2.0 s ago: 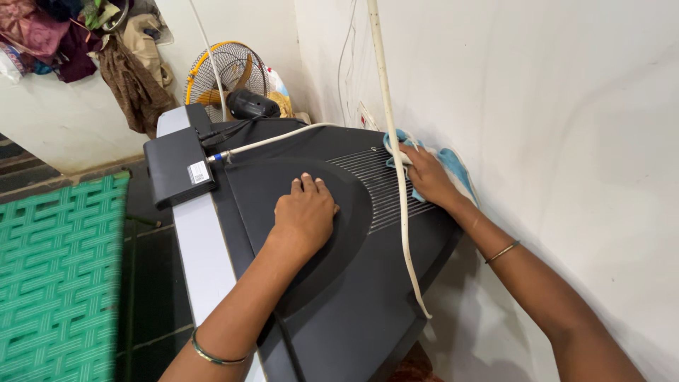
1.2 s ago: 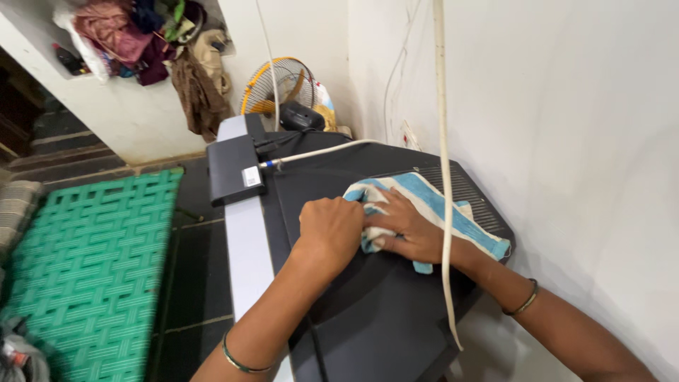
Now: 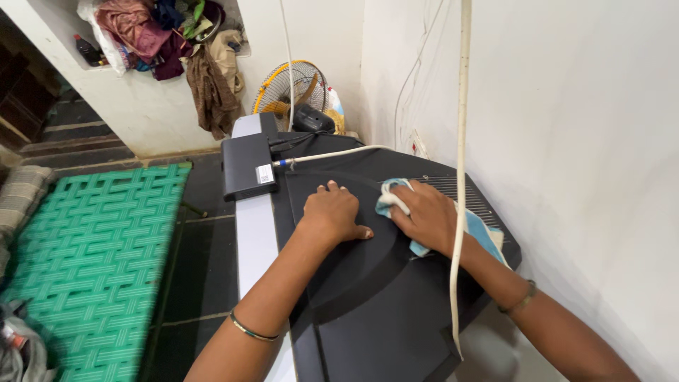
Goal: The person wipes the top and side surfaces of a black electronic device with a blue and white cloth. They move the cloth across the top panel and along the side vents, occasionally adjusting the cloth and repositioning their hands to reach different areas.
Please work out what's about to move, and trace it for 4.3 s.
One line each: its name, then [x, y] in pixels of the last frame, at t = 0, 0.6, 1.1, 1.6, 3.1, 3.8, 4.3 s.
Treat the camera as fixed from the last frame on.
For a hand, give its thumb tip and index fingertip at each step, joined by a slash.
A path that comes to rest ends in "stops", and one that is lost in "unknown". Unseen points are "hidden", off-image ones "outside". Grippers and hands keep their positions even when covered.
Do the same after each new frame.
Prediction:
blue and white striped cloth: [440, 220] [417, 213] [401, 217] [366, 223] [352, 200] [341, 198] [347, 203]
left hand: [370, 239]/[342, 197] [336, 202]/[337, 201] [321, 138]/[328, 134] [283, 192]/[291, 180] [254, 256]/[259, 239] [248, 256]/[237, 220] [246, 258]/[242, 222]
right hand: [394, 208]/[393, 193] [358, 228]/[350, 207] [355, 249]/[333, 229] [331, 268]/[299, 258] [311, 234]/[284, 221] [282, 226]/[260, 206] [301, 230]/[276, 218]

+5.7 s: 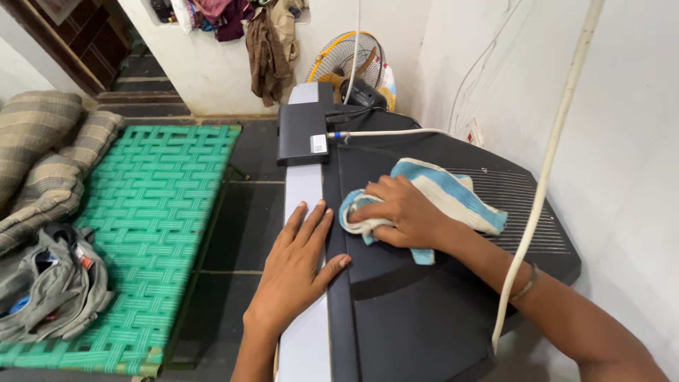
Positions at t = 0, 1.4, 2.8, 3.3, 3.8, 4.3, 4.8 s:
blue and white striped cloth: [426, 202] [494, 221] [530, 215] [531, 243] [490, 227] [535, 235] [551, 260]
left hand: [348, 259]/[326, 212] [419, 274]/[387, 248] [439, 305]/[430, 225] [441, 310]/[431, 228] [438, 304]/[417, 232] [438, 310]/[423, 234] [440, 307]/[424, 232]
right hand: [376, 234]/[355, 222] [431, 205]/[426, 180] [468, 195]/[470, 169] [468, 227]/[466, 197] [426, 233]/[414, 206] [473, 217]/[471, 193] [484, 252]/[490, 217]

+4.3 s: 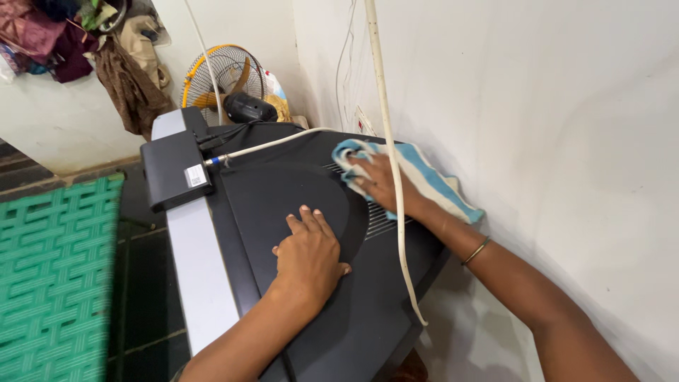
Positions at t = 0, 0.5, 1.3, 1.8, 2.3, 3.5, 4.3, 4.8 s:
blue and white striped cloth: [412, 178] [426, 194] [388, 176] [344, 203] [381, 173] [407, 182] [364, 193] [304, 205]
left hand: [349, 272]/[315, 209] [351, 269]/[317, 207] [349, 267]/[316, 208] [345, 267]/[314, 206] [345, 267]/[315, 206] [346, 263]/[313, 203] [345, 261]/[311, 200] [341, 249]/[318, 248]
right hand: [359, 179]/[352, 159] [376, 206]/[372, 175] [402, 156]/[396, 128] [336, 229]/[323, 187] [385, 171]/[377, 152] [410, 190]/[404, 168] [360, 208]/[349, 177] [316, 230]/[290, 213]

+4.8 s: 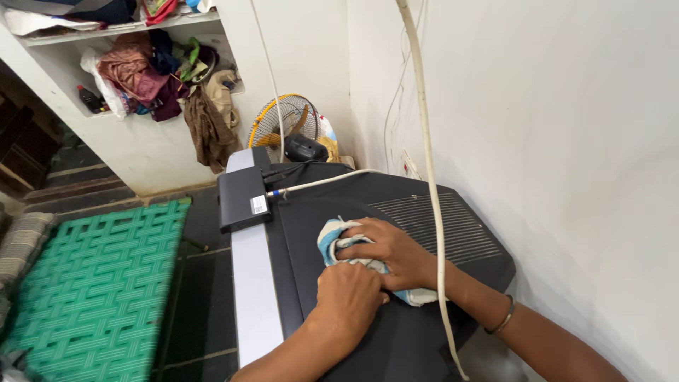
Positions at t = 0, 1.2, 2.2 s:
blue and white striped cloth: [355, 253] [415, 208] [440, 198]
left hand: [386, 301]/[364, 296] [395, 310]/[365, 260] [397, 313]/[369, 262]
right hand: [365, 278]/[342, 258] [403, 204]/[401, 188] [429, 191]/[432, 174]

